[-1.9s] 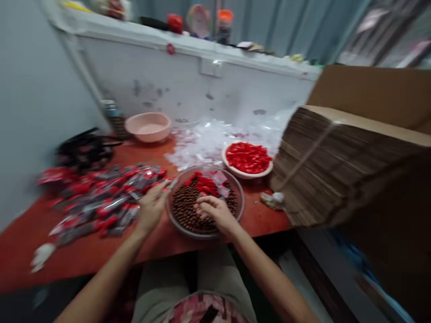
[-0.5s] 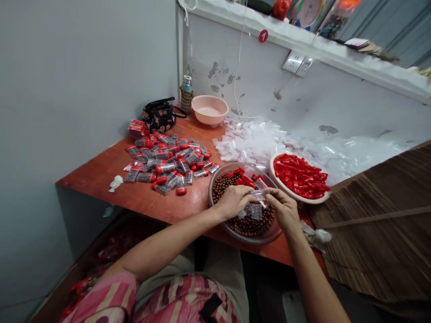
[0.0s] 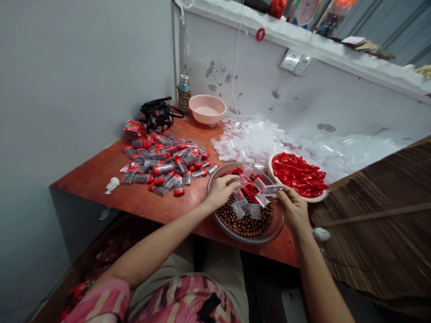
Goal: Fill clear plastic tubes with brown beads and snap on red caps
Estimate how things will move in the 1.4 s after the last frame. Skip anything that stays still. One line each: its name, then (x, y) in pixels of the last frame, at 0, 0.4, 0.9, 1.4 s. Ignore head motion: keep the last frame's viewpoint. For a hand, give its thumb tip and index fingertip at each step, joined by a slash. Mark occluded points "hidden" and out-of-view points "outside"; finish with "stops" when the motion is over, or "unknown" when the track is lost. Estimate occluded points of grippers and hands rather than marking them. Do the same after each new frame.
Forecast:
clear plastic tube: (272, 189) (254, 190) (240, 203) (233, 198)
left hand: (240, 182)/(241, 175) (246, 193)/(251, 193) (222, 183)/(226, 179) (220, 182)/(226, 177)
right hand: (280, 192)/(277, 185) (255, 195)/(256, 185) (244, 205)/(241, 204) (231, 204)/(230, 198)

